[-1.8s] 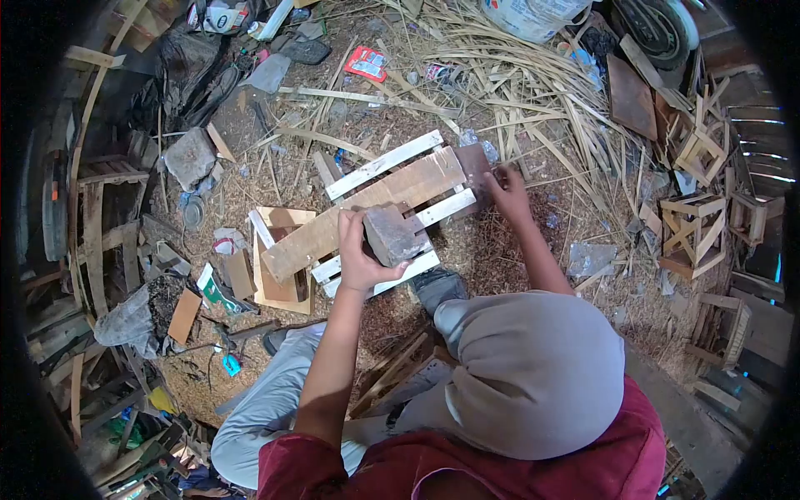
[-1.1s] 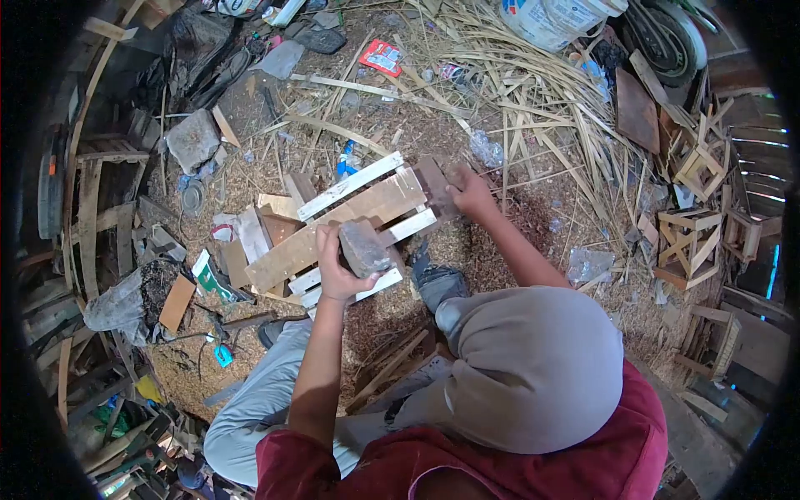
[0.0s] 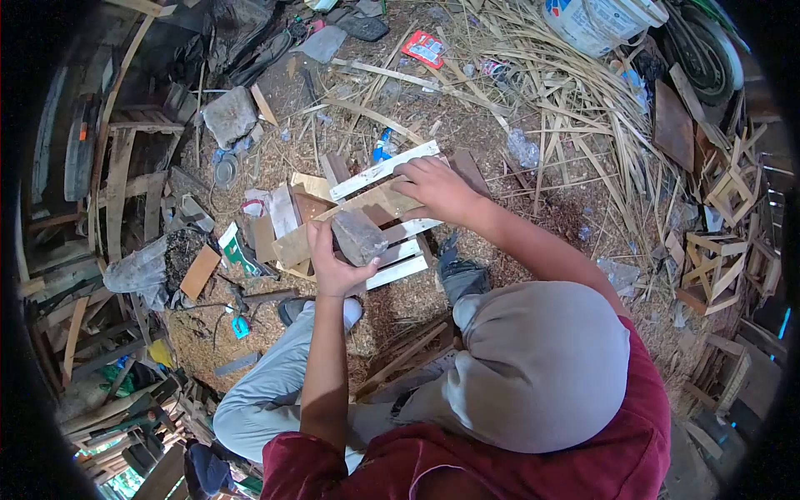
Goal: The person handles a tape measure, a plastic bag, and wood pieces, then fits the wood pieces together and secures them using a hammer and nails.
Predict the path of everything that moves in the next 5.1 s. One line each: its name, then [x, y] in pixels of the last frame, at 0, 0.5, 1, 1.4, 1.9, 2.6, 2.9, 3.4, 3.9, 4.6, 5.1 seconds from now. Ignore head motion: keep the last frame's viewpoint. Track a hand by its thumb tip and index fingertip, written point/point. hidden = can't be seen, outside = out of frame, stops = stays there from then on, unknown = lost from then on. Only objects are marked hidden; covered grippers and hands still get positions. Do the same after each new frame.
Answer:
gray stone block: [358, 236] [470, 189] [494, 191] [476, 184] [472, 185] [507, 178] [502, 175] [446, 325] hidden hidden hidden
long brown wooden plank: [350, 219] [370, 211] [374, 210] [378, 208] [375, 210] [369, 210] [360, 211] [360, 211] [360, 211] [349, 226] [333, 226]
short pale wood piece: [282, 211] [282, 211] [282, 211] [282, 211] [282, 211] [282, 211] [282, 211] [282, 211] [282, 211] [283, 223] [282, 229]
left hand: [377, 259]/[340, 220] [474, 222]/[452, 160] [429, 219]/[385, 173] [394, 183]/[358, 169] [390, 176]/[366, 178] [389, 171]/[366, 176] [358, 170]/[346, 164] [176, 280]/[178, 270] [181, 269]/[184, 261] [282, 261]/[284, 264] [269, 263]/[266, 263]
right hand: [410, 211]/[394, 185] [488, 173]/[484, 161] [505, 181]/[510, 175] [485, 175]/[493, 164] [479, 189]/[493, 162] [514, 184]/[531, 166] [492, 171]/[501, 147] [360, 232]/[334, 193] [259, 239]/[252, 227] [290, 216]/[262, 212] [285, 221]/[269, 226]

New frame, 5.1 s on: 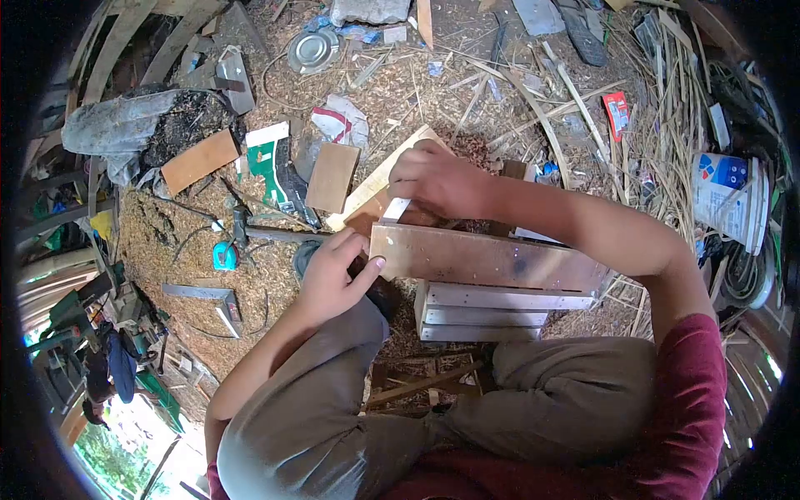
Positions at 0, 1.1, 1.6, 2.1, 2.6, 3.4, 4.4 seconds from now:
left hand: [380, 261]/[367, 254] [370, 259]/[367, 252] [371, 263]/[359, 260] [372, 260]/[358, 257] [371, 238]/[362, 240] [372, 244]/[364, 243] [372, 238]/[368, 228]
right hand: [417, 204]/[394, 199] [401, 210]/[382, 211] [418, 182]/[397, 180] [413, 196]/[392, 194] [406, 202]/[388, 197] [406, 214]/[382, 204] [405, 215]/[378, 202]

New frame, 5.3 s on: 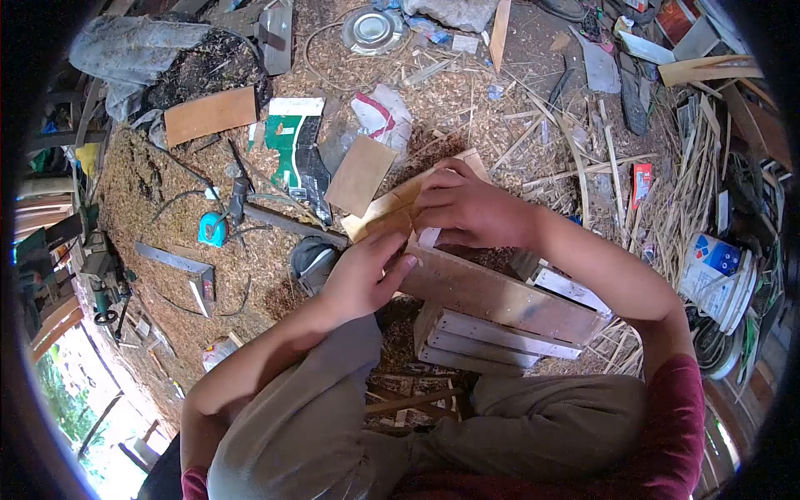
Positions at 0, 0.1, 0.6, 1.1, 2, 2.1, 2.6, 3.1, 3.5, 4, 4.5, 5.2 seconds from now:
long brown wooden plank: [499, 295] [500, 295] [501, 295] [502, 295] [502, 300] [503, 300] [508, 300] [508, 300] [508, 298] [508, 297] [512, 301] [517, 301]
short pale wood piece: [429, 232] [429, 233] [430, 233] [430, 234] [436, 210] [437, 210] [440, 210] [442, 213] [445, 212] [446, 211] [451, 219] [451, 219]
left hand: [413, 260]/[402, 251] [412, 259]/[401, 250] [413, 258]/[405, 248] [412, 260]/[410, 240] [402, 265]/[399, 262] [407, 269]/[401, 263] [410, 269]/[409, 266] [408, 269]/[407, 264] [409, 265]/[409, 261] [408, 267]/[402, 267] [407, 265]/[400, 268] [410, 258]/[394, 269]
right hand: [445, 239]/[417, 229] [445, 241]/[416, 231] [446, 243]/[419, 231] [446, 243]/[420, 231] [456, 211]/[430, 165] [455, 214]/[429, 168] [434, 203]/[432, 186] [432, 202]/[437, 189] [437, 200]/[440, 190] [436, 204]/[436, 184] [580, 212]/[582, 193] [588, 328]/[585, 321]

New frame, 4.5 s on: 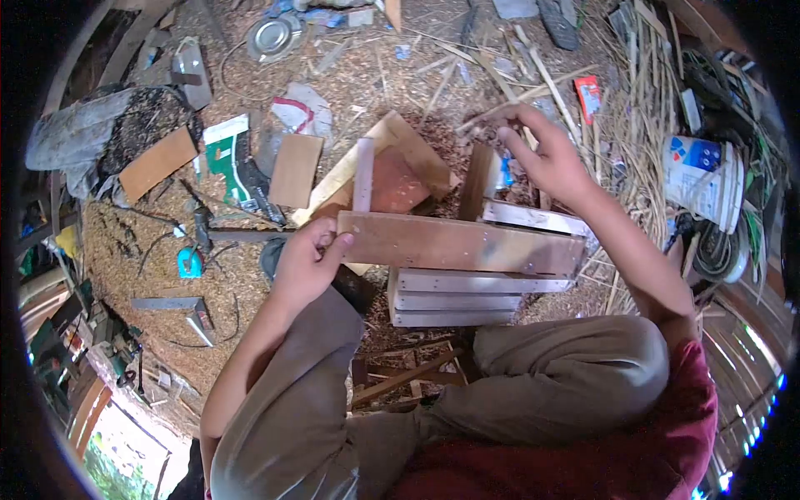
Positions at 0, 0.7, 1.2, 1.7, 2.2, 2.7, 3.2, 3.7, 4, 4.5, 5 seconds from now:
long brown wooden plank: [462, 245] [474, 245] [479, 239] [476, 245] [474, 251] [464, 246] [466, 246] [460, 245] [451, 244] [451, 241] [438, 240]
short pale wood piece: [364, 176] [364, 176] [364, 176] [364, 176] [364, 176] [369, 200] stops
left hand: [346, 238]/[341, 242] [347, 230]/[336, 245] [358, 229]/[346, 241] [362, 235]/[357, 237] [362, 236]/[352, 249] [358, 237]/[347, 247] [359, 240]/[343, 252] [360, 240]/[348, 243] stops
right hand: [502, 134]/[499, 115] [567, 256]/[565, 249] [571, 247]/[567, 243] [584, 236]/[604, 216] [391, 178]/[357, 181] [374, 192]/[374, 191] [376, 192]/[383, 189] [388, 191]/[366, 182] [380, 187]/[361, 182] [375, 184]/[360, 178] [381, 184]/[355, 178]

